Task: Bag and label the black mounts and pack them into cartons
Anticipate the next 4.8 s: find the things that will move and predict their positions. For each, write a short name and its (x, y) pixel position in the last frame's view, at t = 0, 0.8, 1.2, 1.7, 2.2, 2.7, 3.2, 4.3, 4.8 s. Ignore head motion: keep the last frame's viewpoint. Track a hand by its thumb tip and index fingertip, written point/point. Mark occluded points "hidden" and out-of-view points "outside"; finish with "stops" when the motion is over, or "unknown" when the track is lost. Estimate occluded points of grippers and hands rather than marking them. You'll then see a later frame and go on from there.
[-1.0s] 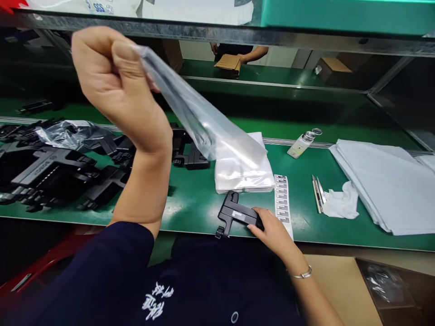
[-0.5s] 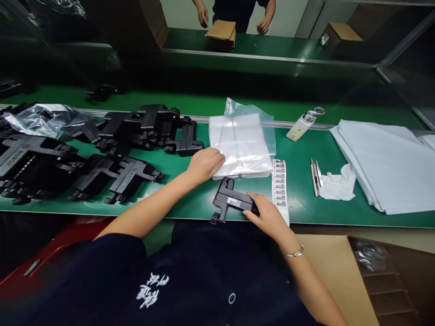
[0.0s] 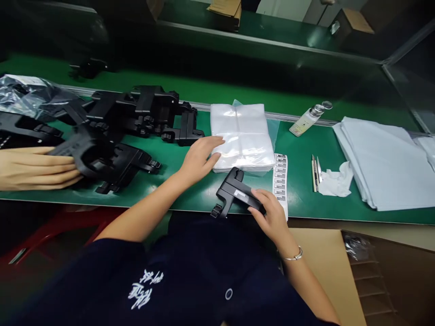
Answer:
clear plastic bag: (247, 141) (250, 137) (244, 138) (240, 140) (243, 146) (228, 166) (227, 165) (222, 174) (227, 163)
black plastic mount: (237, 192) (256, 176) (286, 173) (289, 175) (292, 176) (292, 178) (281, 182) (262, 198) (267, 218)
left hand: (226, 157)/(230, 144) (231, 167)/(241, 157) (227, 162)/(234, 154) (225, 159)/(224, 161) (229, 160)/(224, 164) (241, 220)/(249, 197) (246, 191)/(252, 174) (245, 172)/(241, 195) (243, 201)/(251, 187)
right hand: (251, 205)/(250, 187) (273, 199)/(262, 189) (304, 182)/(293, 169) (307, 185)/(293, 172) (310, 188)/(296, 175) (307, 194)/(295, 180) (299, 199)/(298, 180) (284, 201)/(272, 192) unknown

